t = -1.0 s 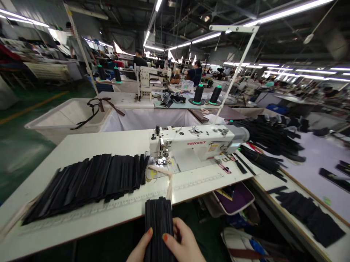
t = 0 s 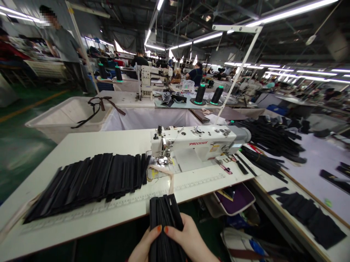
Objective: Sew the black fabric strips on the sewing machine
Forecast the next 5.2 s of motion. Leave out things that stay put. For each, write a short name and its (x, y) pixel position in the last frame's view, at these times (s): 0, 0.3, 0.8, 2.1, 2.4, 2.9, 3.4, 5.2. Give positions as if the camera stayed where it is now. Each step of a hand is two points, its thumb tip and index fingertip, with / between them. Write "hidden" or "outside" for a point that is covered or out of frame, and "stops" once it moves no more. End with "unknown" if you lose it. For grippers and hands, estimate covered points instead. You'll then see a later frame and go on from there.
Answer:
bundle of black fabric strips: (163, 227) (165, 228) (164, 229) (162, 229) (163, 229) (162, 231) (151, 229) hidden
left hand: (161, 223)/(166, 216) (161, 227)/(169, 222) (161, 227)/(168, 223) (157, 229)/(165, 232) (158, 229)/(166, 233) (156, 229)/(165, 233) (146, 226)/(158, 231) unknown
right hand: (165, 229)/(166, 224) (168, 221)/(171, 230) (165, 233)/(169, 226) (170, 224)/(172, 214) (167, 229)/(168, 214) (172, 230)/(171, 223) (154, 226)/(155, 217) unknown

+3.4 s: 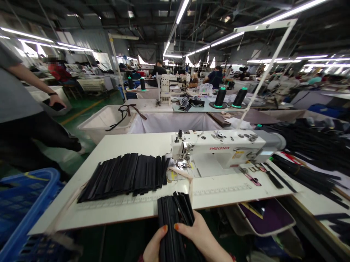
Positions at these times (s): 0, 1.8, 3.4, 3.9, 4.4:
bundle of black fabric strips: (172, 227) hidden hidden (150, 192) (144, 194)

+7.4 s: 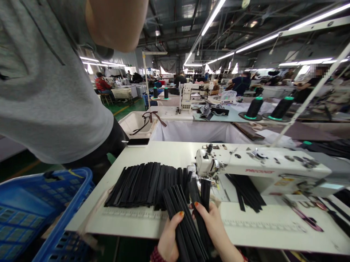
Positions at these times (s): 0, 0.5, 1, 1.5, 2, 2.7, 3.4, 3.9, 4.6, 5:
bundle of black fabric strips: (183, 222) (186, 220) (180, 222) (185, 222) (178, 220) (187, 223) (181, 218) (184, 228) (186, 232) (191, 230)
small bunch of black fabric strips: (202, 211) (203, 214) (205, 216) (203, 215) (202, 213) (231, 199) (247, 191) (250, 191) (247, 195) (247, 195)
left hand: (183, 211)/(185, 206) (186, 215)/(184, 204) (183, 212)/(181, 200) (187, 217)/(184, 205) (182, 211)/(181, 205) (186, 216)/(183, 205) (191, 218)/(183, 205) (190, 218)/(185, 210) (195, 223)/(193, 213) (199, 224)/(194, 209)
right hand: (193, 201)/(193, 207) (186, 211)/(185, 206) (194, 201)/(194, 211) (184, 210)/(183, 207) (193, 200)/(192, 210) (186, 210)/(185, 209) (241, 188)/(239, 179) (226, 188)/(224, 182) (196, 206)/(196, 212) (188, 215)/(189, 207)

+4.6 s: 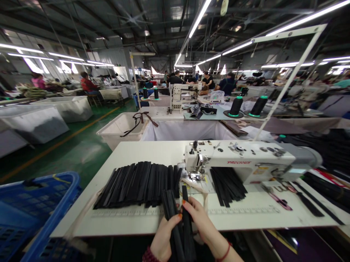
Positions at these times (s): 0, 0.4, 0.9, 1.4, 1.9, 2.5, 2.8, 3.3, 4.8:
bundle of black fabric strips: (174, 224) (178, 221) (178, 222) (176, 222) (178, 222) (176, 222) (177, 223) (178, 222) (175, 214)
small bunch of black fabric strips: (187, 217) (188, 216) (190, 216) (192, 215) (192, 216) (192, 217) (193, 217) (194, 217) (228, 179)
left hand: (182, 214)/(181, 207) (185, 214)/(182, 202) (182, 212)/(181, 203) (185, 214)/(183, 204) (183, 213)/(182, 205) (185, 213)/(182, 202) (185, 214)/(184, 208) (190, 215)/(186, 214) (184, 211)/(181, 215)
right hand: (183, 199)/(184, 205) (175, 208)/(177, 201) (179, 202)/(179, 200) (178, 205)/(181, 203) (180, 203)/(179, 201) (179, 208)/(179, 203) (179, 205)/(180, 204) (181, 209)/(181, 204) (213, 173)/(215, 167)

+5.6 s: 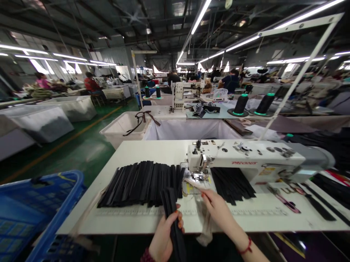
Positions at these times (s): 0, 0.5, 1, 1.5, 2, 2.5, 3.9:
bundle of black fabric strips: (173, 221) (136, 180) (166, 182) (174, 182) (177, 188) (180, 227) (182, 229)
left hand: (180, 210)/(179, 207) (145, 174)/(144, 173) (166, 169)/(166, 170) (180, 187)/(169, 175) (185, 196)/(176, 183) (179, 219)/(180, 212) (176, 218)/(183, 218)
right hand: (205, 194)/(199, 190) (171, 175)/(172, 174) (168, 169)/(168, 170) (185, 186)/(181, 174) (189, 187)/(178, 175) (185, 221)/(179, 209) (183, 213)/(183, 213)

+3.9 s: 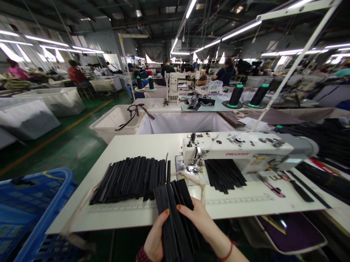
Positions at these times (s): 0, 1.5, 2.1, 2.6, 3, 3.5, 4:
bundle of black fabric strips: (176, 220) (177, 219) (171, 221) (177, 219) (178, 218) (169, 216) (168, 212)
small bunch of black fabric strips: hidden hidden (192, 209) (202, 200) (207, 194) (213, 189) (224, 173)
left hand: (171, 210)/(177, 209) (172, 209)/(177, 206) (171, 208)/(176, 206) (172, 209)/(173, 203) (173, 209)/(177, 206) (171, 209)/(172, 204) (172, 210)/(170, 203)
right hand: (177, 205)/(177, 205) (175, 211)/(176, 204) (181, 201)/(183, 205) (175, 211)/(173, 201) (178, 207)/(177, 199) (212, 195)/(210, 192) (212, 165)/(216, 158)

